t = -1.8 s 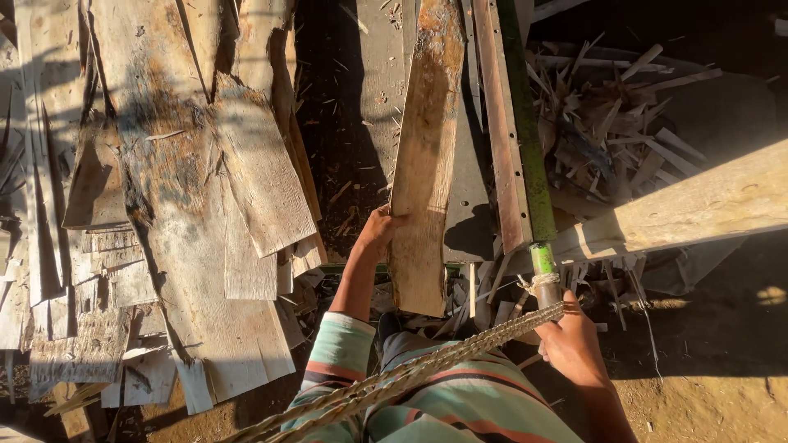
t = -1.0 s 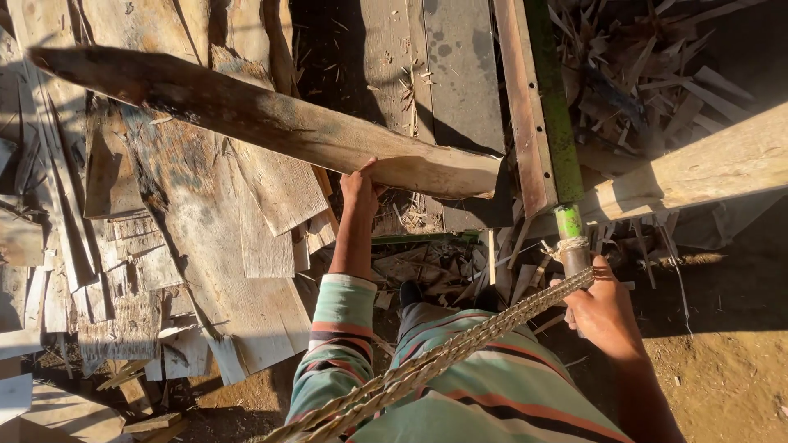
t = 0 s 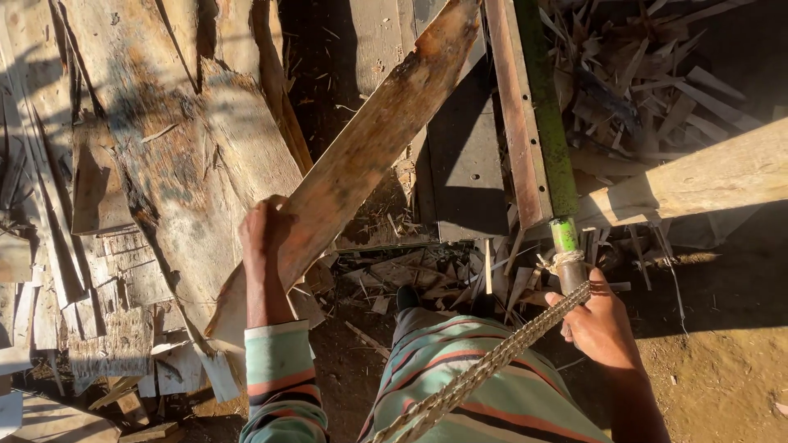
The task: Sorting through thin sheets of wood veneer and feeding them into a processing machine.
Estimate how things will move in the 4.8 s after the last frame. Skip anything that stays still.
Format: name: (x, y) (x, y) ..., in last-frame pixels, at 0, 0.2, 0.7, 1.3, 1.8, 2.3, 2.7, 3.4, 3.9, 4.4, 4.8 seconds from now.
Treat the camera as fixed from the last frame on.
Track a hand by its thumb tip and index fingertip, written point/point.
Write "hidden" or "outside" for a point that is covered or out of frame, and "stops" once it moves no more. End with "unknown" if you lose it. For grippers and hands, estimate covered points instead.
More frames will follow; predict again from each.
long veneer strip with orange bark patch: (351, 166) (335, 175) (321, 189) (274, 155) (288, 155) (253, 141) (357, 124) (405, 120) (411, 145) (427, 105) (444, 111)
green cutter lever with blade: (538, 123) (542, 122) (534, 116) (530, 126) (527, 125) (528, 116) (538, 106) (537, 112) (539, 110) (530, 120) (534, 122)
left hand: (305, 213)/(296, 200) (339, 196)/(343, 199) (351, 187)/(359, 183) (309, 172)/(314, 169) (309, 172)/(316, 173) (289, 162)/(293, 161) (333, 115)/(325, 117) (432, 280)/(387, 242) (397, 262)/(391, 258) (444, 218)/(428, 192) (433, 251)/(406, 222)

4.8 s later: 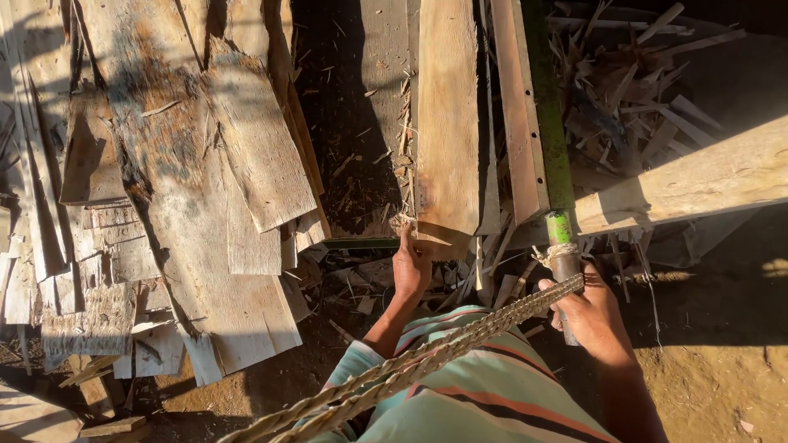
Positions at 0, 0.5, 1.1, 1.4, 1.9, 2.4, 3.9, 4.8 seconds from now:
long veneer strip with orange bark patch: (448, 111) (470, 90) (473, 79) (472, 86) (470, 84) (455, 81) (434, 144) (356, 120)
green cutter lever with blade: (537, 123) (536, 104) (530, 105) (527, 116) (525, 102) (515, 91) (514, 70) (514, 70)
left hand: (432, 248)/(406, 219) (454, 208)/(451, 181) (454, 186)/(453, 158) (456, 184)/(456, 156) (463, 182)/(450, 158) (439, 194)/(432, 164) (430, 236)/(431, 237) (428, 209)/(416, 195)
right hand: (543, 283)/(555, 274) (542, 281)/(553, 267) (536, 273)/(549, 262) (536, 269)/(548, 258) (537, 274)/(551, 263) (527, 279)/(537, 267) (500, 286)/(504, 282) (475, 302)/(477, 288)

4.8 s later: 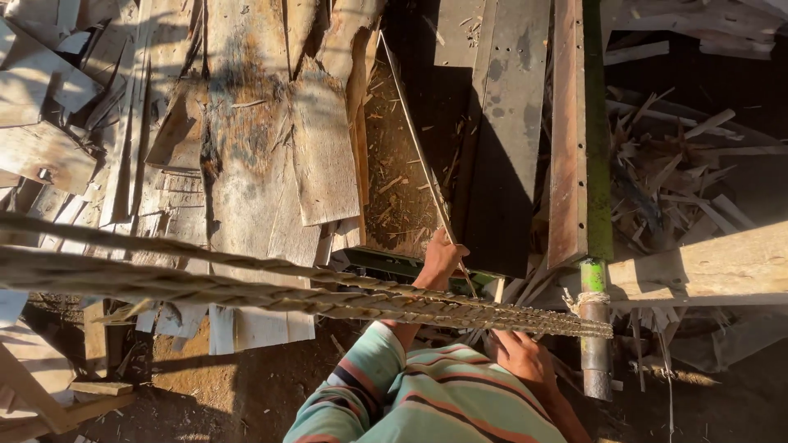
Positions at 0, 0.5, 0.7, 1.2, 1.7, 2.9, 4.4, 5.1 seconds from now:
long veneer strip with orange bark patch: (422, 154) (458, 181) (457, 176) (450, 169) (361, 153) hidden hidden hidden
short curved veneer sheet: (324, 148) (324, 148) (324, 148) (324, 148) (324, 148) (330, 150) (463, 201) (466, 197)
green cutter lever with blade: (585, 154) (585, 154) (585, 154) (585, 154) (585, 154) (585, 154) (604, 158) (614, 146)
left hand: (467, 246)/(457, 232) (447, 258)/(450, 256) (448, 263)/(447, 257) (451, 264)/(452, 245) (440, 267)/(426, 245) (377, 212)/(338, 179) (388, 174)/(391, 166) (398, 164)/(400, 157)

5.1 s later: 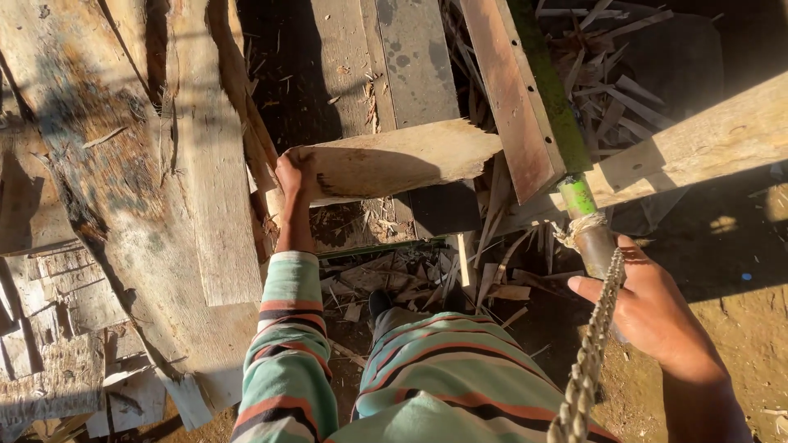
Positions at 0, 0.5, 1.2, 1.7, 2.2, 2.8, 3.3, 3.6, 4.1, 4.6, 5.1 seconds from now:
short curved veneer sheet: (394, 164) (380, 166) (437, 167) (453, 151) (438, 124) (440, 114) (441, 116) (438, 116) (434, 111) (428, 149) (441, 187)
green cutter lever with blade: (536, 98) (482, 121) (503, 113) (515, 117) (511, 119) (506, 120) (492, 127) (494, 124) (500, 111) (530, 129) (520, 151)
left hand: (309, 155)/(309, 146) (293, 173)/(295, 159) (426, 230)/(416, 225) (447, 226)/(441, 220) (433, 189)/(426, 179) (431, 179)/(430, 168) (431, 180)/(430, 167) (425, 181)/(426, 169) (424, 176)/(423, 167) (422, 215)/(415, 207) (446, 270)/(442, 262)
right hand: (568, 280)/(583, 259) (509, 288)/(522, 270) (539, 278)/(543, 265) (541, 285)/(549, 260) (535, 283)/(548, 258) (533, 280)/(550, 259) (509, 280)/(520, 262) (527, 283)/(535, 267) (532, 275)/(544, 261) (573, 283)/(554, 261) (478, 290)/(492, 254)

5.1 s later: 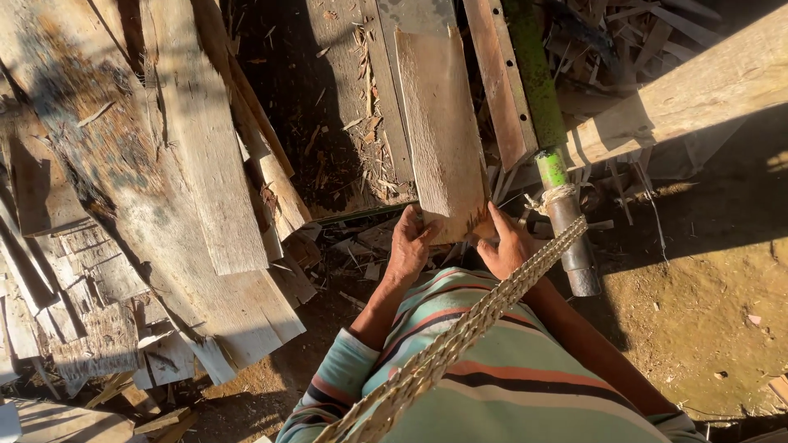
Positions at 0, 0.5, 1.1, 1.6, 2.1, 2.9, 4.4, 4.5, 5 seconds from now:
short curved veneer sheet: (441, 135) (431, 126) (443, 90) (432, 45) (419, 24) (397, 45) (435, 153) (432, 133) (428, 46)
green cutter lever with blade: (517, 86) (517, 86) (511, 46) (495, 42) (503, 23) (465, 33) (508, 45) (501, 40) (481, 20)
left hand: (439, 221)/(436, 213) (428, 212)/(422, 204) (432, 163)/(429, 152) (423, 119)/(420, 106) (416, 94)/(410, 80) (387, 124)/(384, 108) (432, 203)/(428, 196) (434, 181)/(430, 178) (430, 98)/(414, 94)
right hand: (478, 240)/(492, 202) (504, 218)/(507, 228) (596, 213)/(559, 202) (540, 237)/(555, 216) (550, 213)/(574, 193) (512, 224)/(527, 211) (504, 200)/(497, 193) (557, 199)/(531, 188) (531, 220)/(546, 192)

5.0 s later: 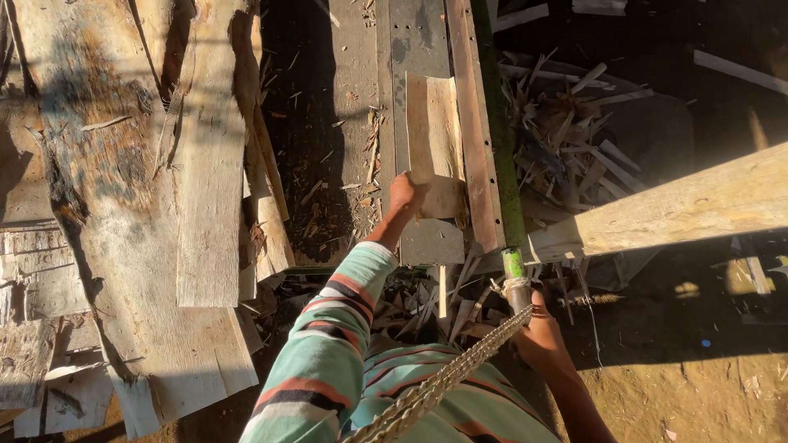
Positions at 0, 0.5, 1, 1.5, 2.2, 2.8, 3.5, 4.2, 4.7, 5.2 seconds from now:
short curved veneer sheet: (435, 145) (434, 136) (432, 140) (428, 133) (413, 172) (365, 184) (374, 205) (283, 176) hidden hidden
green cutter lever with blade: (486, 141) (503, 134) (472, 149) (466, 145) (481, 159) (498, 167) (510, 130) (505, 104) (505, 113) (504, 142)
left hand: (428, 187)/(415, 180) (428, 178)/(417, 174) (426, 178)/(413, 167) (422, 176)/(413, 169) (407, 224)/(405, 214) (364, 235)/(354, 242) (381, 272)/(371, 273) (282, 262)/(267, 255) (302, 265)/(284, 242) (456, 268)/(456, 268)
right hand: (506, 318)/(520, 295) (523, 316)/(544, 292) (476, 316)/(487, 307) (477, 317)/(492, 302) (488, 325)/(502, 313) (508, 332)/(525, 321) (531, 325)/(536, 314) (532, 260)/(536, 253) (522, 301)/(528, 300) (569, 323)/(539, 297)

